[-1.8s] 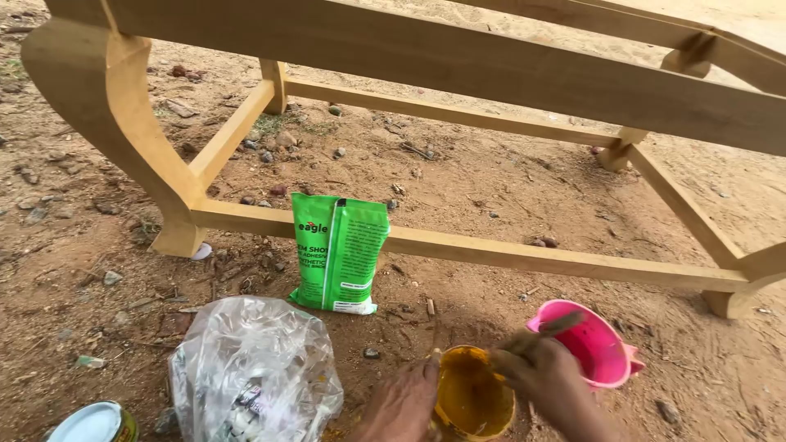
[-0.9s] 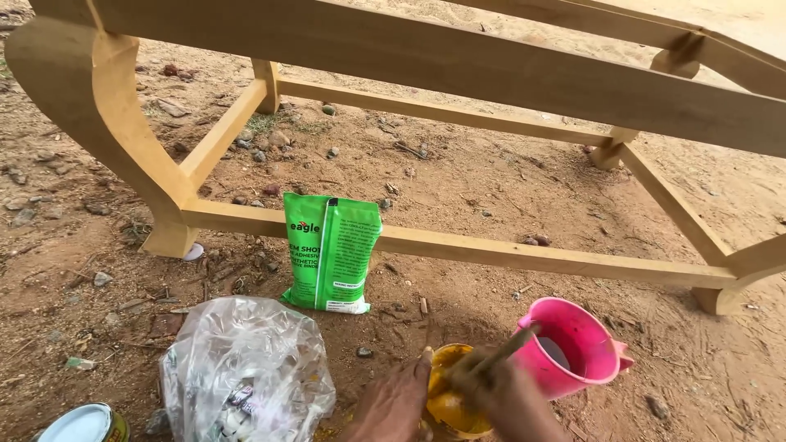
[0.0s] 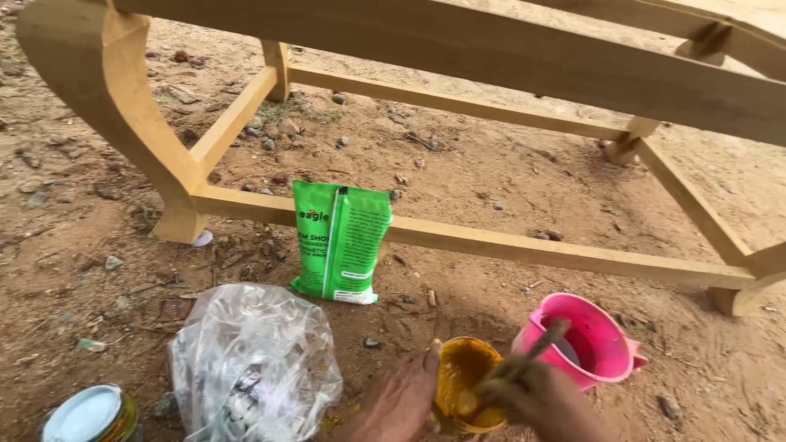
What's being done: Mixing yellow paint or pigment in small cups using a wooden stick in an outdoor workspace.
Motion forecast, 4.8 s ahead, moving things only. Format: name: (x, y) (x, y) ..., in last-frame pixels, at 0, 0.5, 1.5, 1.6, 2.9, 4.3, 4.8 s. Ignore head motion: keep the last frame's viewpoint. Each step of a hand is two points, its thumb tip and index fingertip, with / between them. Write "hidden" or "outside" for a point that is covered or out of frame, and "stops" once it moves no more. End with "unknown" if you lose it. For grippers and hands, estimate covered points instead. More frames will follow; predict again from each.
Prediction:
wooden stirring stick: (516, 370) (532, 361) (500, 356) (511, 369) (517, 375) (518, 349) (496, 370)
left hand: (428, 414)/(428, 343) (428, 407)/(429, 347) (415, 368)/(399, 316) (364, 298)/(359, 256) (441, 411)/(445, 341) (439, 392)/(442, 341) (434, 397)/(441, 333)
right hand: (483, 385)/(484, 390) (503, 370)/(510, 380) (470, 371)/(462, 369) (481, 387)/(480, 396) (490, 398)/(489, 399) (489, 355)/(483, 349) (462, 382)/(456, 387)

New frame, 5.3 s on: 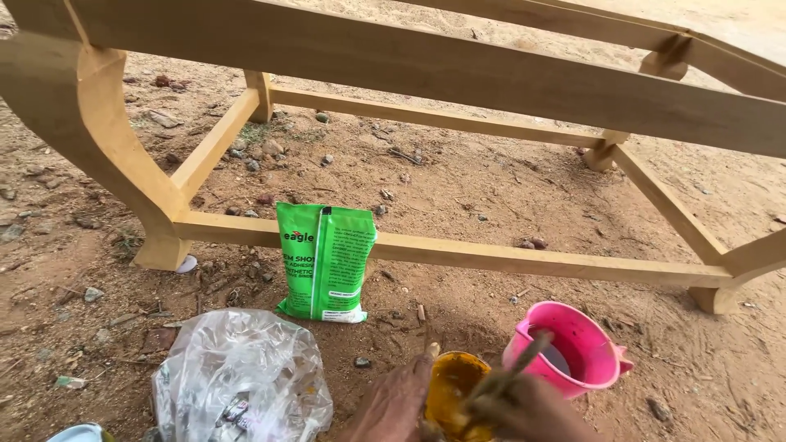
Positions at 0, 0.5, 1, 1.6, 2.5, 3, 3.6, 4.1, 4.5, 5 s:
wooden stirring stick: (504, 384) (524, 359) (500, 359) (506, 376) (524, 361) (519, 348) (501, 377) (518, 354) (510, 349) (496, 348)
left hand: (421, 408)/(424, 354) (411, 386)/(423, 355) (413, 381)/(424, 363) (411, 377)/(423, 360) (408, 389)/(422, 362) (402, 387)/(422, 358) (409, 384)/(421, 353) (419, 396)/(420, 348) (408, 388)/(422, 349) (424, 410)/(420, 357)
right hand: (474, 408)/(474, 412) (495, 361)/(497, 370) (476, 365)/(471, 362) (480, 394)/(484, 400) (495, 367)/(500, 378) (483, 360)/(484, 360) (478, 400)/(475, 401) (488, 364)/(496, 373) (486, 362)/(490, 369) (476, 356)/(476, 358)

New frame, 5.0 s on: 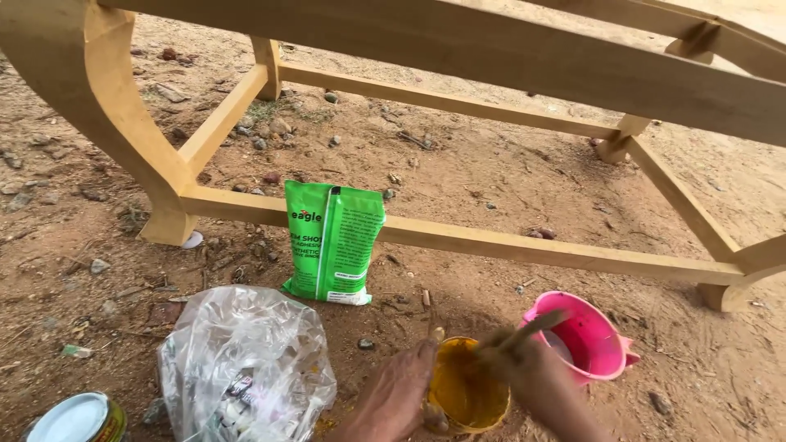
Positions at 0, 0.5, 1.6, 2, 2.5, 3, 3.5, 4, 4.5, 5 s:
wooden stirring stick: (506, 344) (487, 349) (529, 376) (531, 371) (526, 365) (492, 345) (520, 363) (516, 385) (489, 376) (490, 350)
left hand: (429, 403)/(426, 349) (420, 384)/(429, 345) (412, 377)/(426, 349) (429, 401)/(424, 349) (438, 403)/(428, 338) (429, 386)/(425, 348) (410, 379)/(424, 346) (414, 382)/(424, 345) (421, 378)/(430, 341) (432, 413)/(427, 357)
right hand: (485, 351)/(485, 353) (459, 368)/(465, 377) (499, 397)/(502, 392) (501, 388)/(508, 394) (513, 369)/(505, 375) (468, 358)/(465, 359) (495, 369)/(504, 365) (490, 406)/(491, 402) (466, 400)/(465, 391) (465, 361)/(457, 361)

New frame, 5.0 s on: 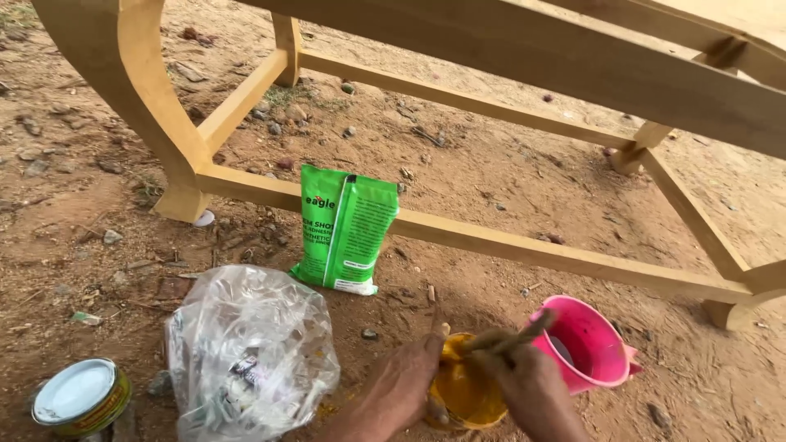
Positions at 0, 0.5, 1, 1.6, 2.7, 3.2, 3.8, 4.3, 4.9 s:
wooden stirring stick: (501, 347) (533, 353) (524, 375) (511, 352) (558, 335) (592, 305) (559, 336) (576, 328) (534, 361)
left hand: (438, 407)/(436, 351) (425, 383)/(432, 348) (412, 379)/(431, 336) (415, 379)/(429, 351) (647, 422)/(610, 359) unknown
right hand: (476, 356)/(467, 356) (504, 351)/(514, 360) (493, 385)/(499, 389) (486, 352)/(490, 354) (543, 344)/(537, 350) (572, 310)/(568, 313) (548, 342)/(540, 342) (555, 346)/(556, 348) (512, 372)/(511, 372)

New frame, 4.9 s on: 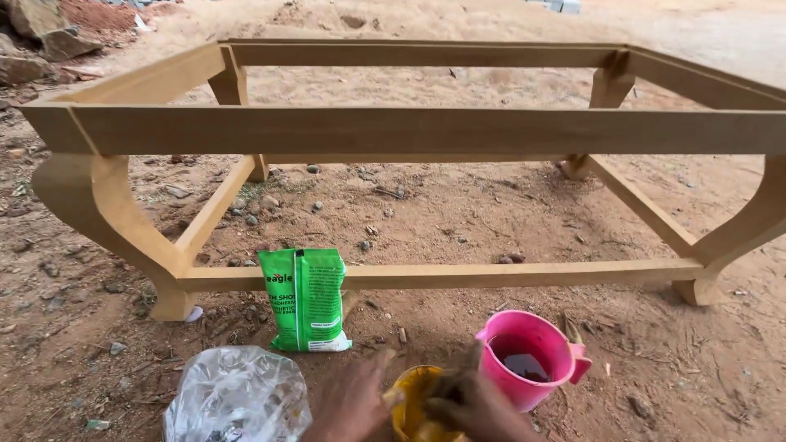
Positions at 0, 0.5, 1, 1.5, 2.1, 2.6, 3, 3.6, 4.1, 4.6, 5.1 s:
wooden stirring stick: (454, 387) (507, 357) (497, 379) (509, 353) (497, 371) (508, 355) (552, 340) (594, 324) (581, 327) (499, 362) (475, 356)
left hand: (400, 406)/(387, 359) (342, 285)/(284, 263) (461, 341)/(425, 294) (455, 341)/(428, 304) (460, 358)/(437, 331) (456, 352)/(430, 331) (448, 338)/(432, 325) (445, 332)/(427, 317) (445, 334)/(428, 318) (450, 336)/(432, 319) (486, 362)/(468, 344)
right hand: (436, 400)/(438, 399) (482, 373)/(481, 373) (479, 398)/(474, 394) (490, 366)/(489, 362) (481, 383)/(478, 381) (487, 370)/(484, 370) (547, 339)/(535, 336) (601, 318)/(587, 316) (588, 319)/(577, 316) (478, 378)/(476, 375) (479, 394)/(477, 366)

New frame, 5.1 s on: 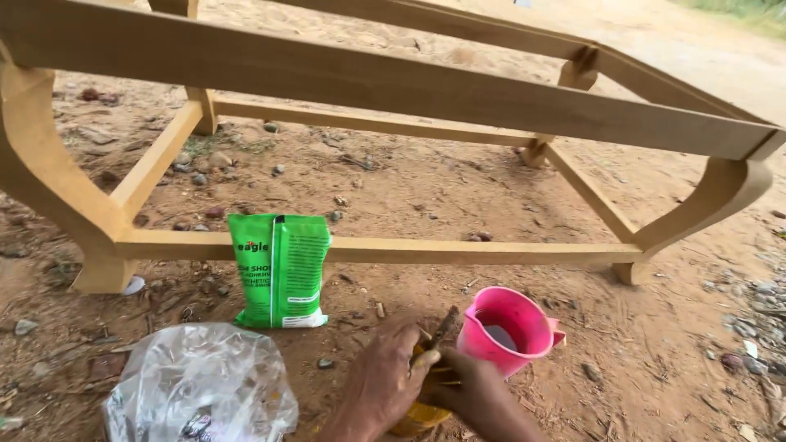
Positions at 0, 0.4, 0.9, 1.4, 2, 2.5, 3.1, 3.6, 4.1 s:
wooden stirring stick: (427, 350) (412, 343) (410, 342) (406, 340) (405, 339) (406, 340) stops
pink plastic jug: (506, 334) (506, 334) (517, 334) (505, 332) (489, 336) (484, 336) (482, 335) (507, 336) (515, 333)
left hand: (436, 355)/(419, 339) (416, 347)/(412, 336) (413, 354)/(405, 346) (410, 351)/(401, 348) (408, 353)/(400, 346) (411, 356)/(400, 347) (411, 356)/(400, 345) (411, 358)/(401, 350) (416, 362)/(406, 351)
right hand: (434, 387)/(432, 360) (540, 341)/(570, 346) (545, 349)/(542, 340) (540, 344)/(542, 325) (532, 333)/(532, 310) (530, 333)/(529, 309) (527, 332)/(526, 308) (543, 350)/(543, 335) (567, 339)/(577, 350)

